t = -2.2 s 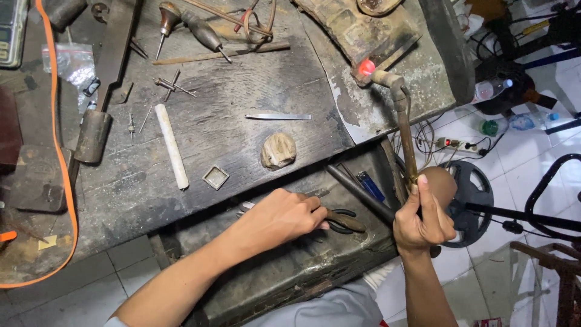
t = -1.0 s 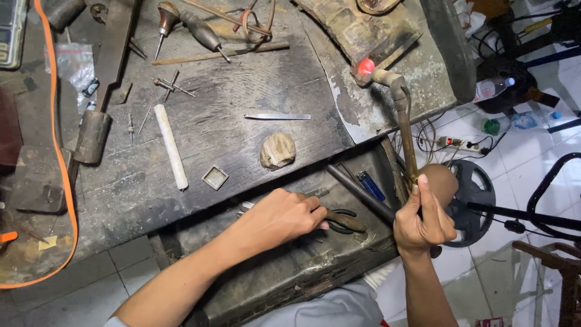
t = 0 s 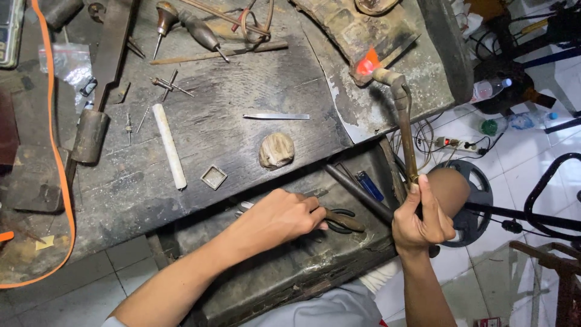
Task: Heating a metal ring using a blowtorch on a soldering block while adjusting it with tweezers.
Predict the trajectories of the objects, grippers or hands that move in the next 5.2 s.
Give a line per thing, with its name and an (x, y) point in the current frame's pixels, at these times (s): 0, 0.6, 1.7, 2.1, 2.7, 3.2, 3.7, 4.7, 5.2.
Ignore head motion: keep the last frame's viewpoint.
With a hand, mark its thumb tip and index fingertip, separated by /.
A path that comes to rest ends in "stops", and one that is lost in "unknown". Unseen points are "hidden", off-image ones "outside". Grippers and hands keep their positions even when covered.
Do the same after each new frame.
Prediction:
brass blowtorch: (408, 144) (406, 143) outside outside stops
steel tweezers: (277, 116) (277, 116) (277, 116) (277, 116) (337, 91) (385, 98) (390, 83) (405, 61) (411, 59)
left hand: (323, 222)/(312, 217) (323, 221)/(312, 216) (326, 223)/(307, 216) (326, 225)/(310, 217) (327, 227)/(309, 220) (327, 229)/(309, 220) (326, 226)/(308, 218) (315, 219)/(307, 221) (311, 215)/(306, 217)
right hand: (419, 184)/(424, 177) (416, 179)/(423, 176) outside (304, 107)/(298, 98) (341, 111)/(339, 102) (380, 103)/(389, 94) (388, 90)/(394, 89) (407, 60)/(399, 63) (410, 65)/(412, 73)

